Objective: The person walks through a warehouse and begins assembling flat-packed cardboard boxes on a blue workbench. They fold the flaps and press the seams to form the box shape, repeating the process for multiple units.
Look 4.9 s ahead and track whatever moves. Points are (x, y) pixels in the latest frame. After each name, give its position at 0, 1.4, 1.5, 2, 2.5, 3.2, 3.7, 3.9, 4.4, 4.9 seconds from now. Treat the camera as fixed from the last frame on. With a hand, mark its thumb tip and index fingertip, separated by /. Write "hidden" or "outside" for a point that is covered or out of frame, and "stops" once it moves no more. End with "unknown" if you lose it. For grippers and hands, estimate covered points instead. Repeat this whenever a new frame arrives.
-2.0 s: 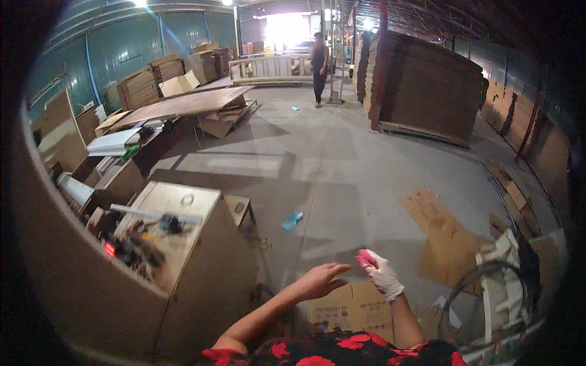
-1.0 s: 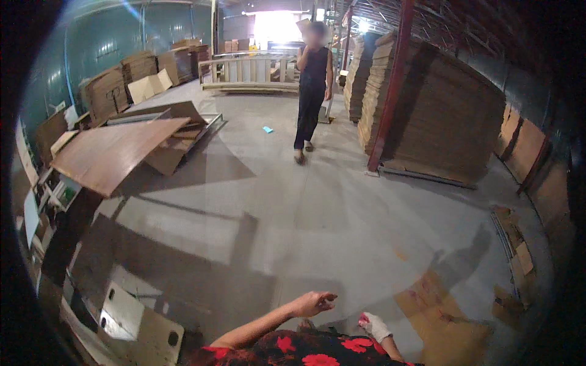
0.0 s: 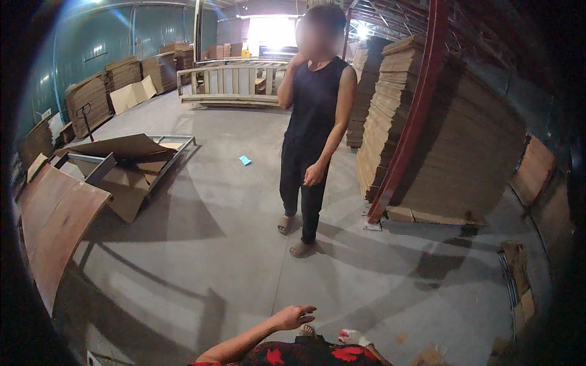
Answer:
left hand: (313, 319)/(315, 309) (301, 99)/(284, 82) (309, 119)/(295, 101) (300, 214)/(296, 204) (225, 138)/(222, 130) (291, 175)/(283, 156) (205, 92)/(196, 85) (203, 93)/(199, 84) (234, 84)/(224, 77) (225, 116)/(221, 117)
right hand: (337, 338)/(338, 334) (334, 261)/(340, 257) (334, 259)/(340, 254) (337, 268)/(343, 266) (336, 286)/(342, 288) (328, 252)/(335, 252) (318, 256)/(323, 259) (322, 259)/(326, 263) (381, 237)/(387, 238) (428, 246)/(446, 260)

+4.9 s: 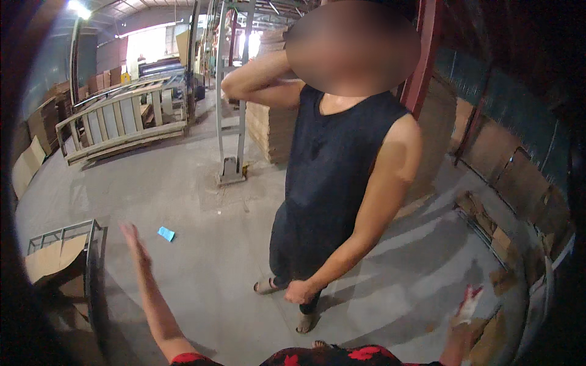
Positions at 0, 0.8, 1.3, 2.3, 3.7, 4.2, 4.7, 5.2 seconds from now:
left hand: (127, 229)/(121, 224) (218, 314)/(218, 317) (245, 333)/(246, 336) (236, 354)/(235, 355) outside (335, 343)/(321, 351) (382, 325)/(374, 334) (408, 323)/(408, 325)
right hand: (471, 288)/(481, 286) (425, 308)/(435, 305) (405, 313)/(414, 309) (346, 318)/(345, 320) outside (331, 337)/(320, 337) (347, 347)/(332, 347) (377, 355)/(360, 351)

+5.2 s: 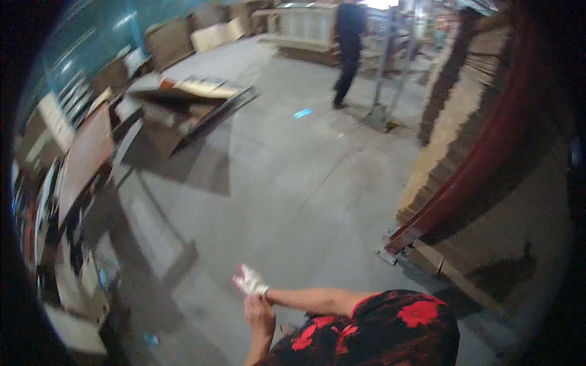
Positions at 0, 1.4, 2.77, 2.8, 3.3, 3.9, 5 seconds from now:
left hand: (266, 297)/(262, 296) (116, 364)/(119, 364) unknown
right hand: (234, 278)/(242, 264) (102, 357)/(107, 365) unknown

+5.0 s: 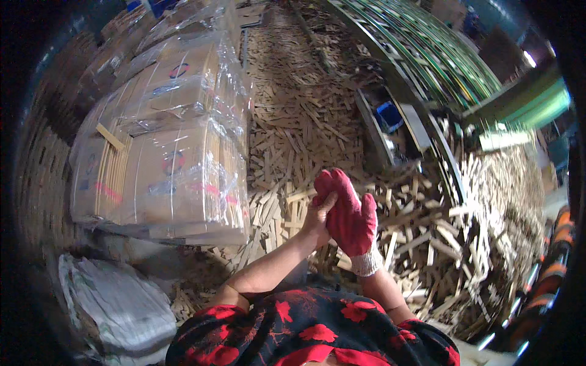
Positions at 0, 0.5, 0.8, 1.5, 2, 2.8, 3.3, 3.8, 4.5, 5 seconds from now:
left hand: (332, 193)/(337, 185) (330, 94)/(330, 90) (305, 52)/(301, 51) (290, 9)/(288, 8) outside outside outside outside stops
right hand: (371, 193)/(339, 173) (341, 52)/(327, 46) (316, 34)/(307, 31) outside outside outside outside outside outside outside

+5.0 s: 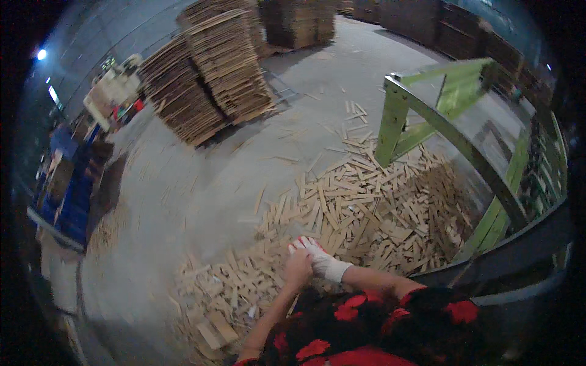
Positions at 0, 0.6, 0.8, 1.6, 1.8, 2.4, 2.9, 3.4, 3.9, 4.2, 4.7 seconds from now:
left hand: (310, 257)/(308, 256) (315, 118)/(310, 112) (322, 96)/(321, 93) (382, 57)/(382, 59) (383, 41)/(385, 44) (425, 39)/(427, 40) (443, 41)/(445, 45) (464, 55)/(465, 58) (477, 60)/(477, 63) (490, 68)/(488, 68) (507, 77)/(507, 77)
right hand: (297, 265)/(290, 249) (322, 105)/(320, 108) (326, 87)/(321, 87) (397, 53)/(392, 50) (395, 41)/(389, 39) (428, 35)/(425, 35) (446, 34)/(443, 33) (469, 47)/(469, 47) (483, 57)/(483, 59) (498, 71)/(498, 71) (512, 78)/(512, 77)

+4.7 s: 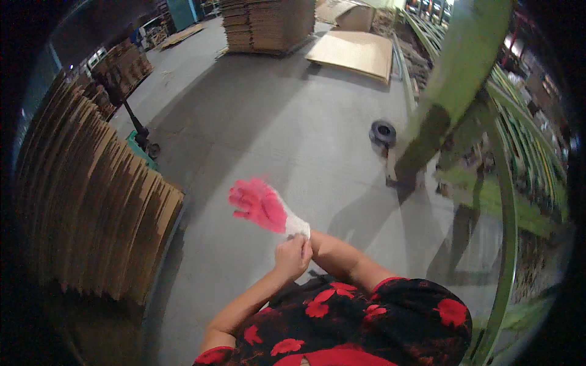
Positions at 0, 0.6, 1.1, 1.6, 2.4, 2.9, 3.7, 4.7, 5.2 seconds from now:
left hand: (308, 243)/(304, 244) (249, 110)/(247, 111) (172, 105)/(172, 109) (169, 62)/(169, 61) (125, 80)/(124, 80) (98, 113)/(98, 116) (76, 133)/(76, 134) (62, 140)/(62, 141) (57, 143)/(56, 143)
right hand: (258, 182)/(244, 184) (259, 107)/(261, 108) (185, 82)/(185, 86) (218, 91)/(220, 91) (151, 89)/(152, 88) (114, 101)/(116, 102) (78, 126)/(79, 128) (67, 138)/(67, 140) (71, 137)/(71, 139)

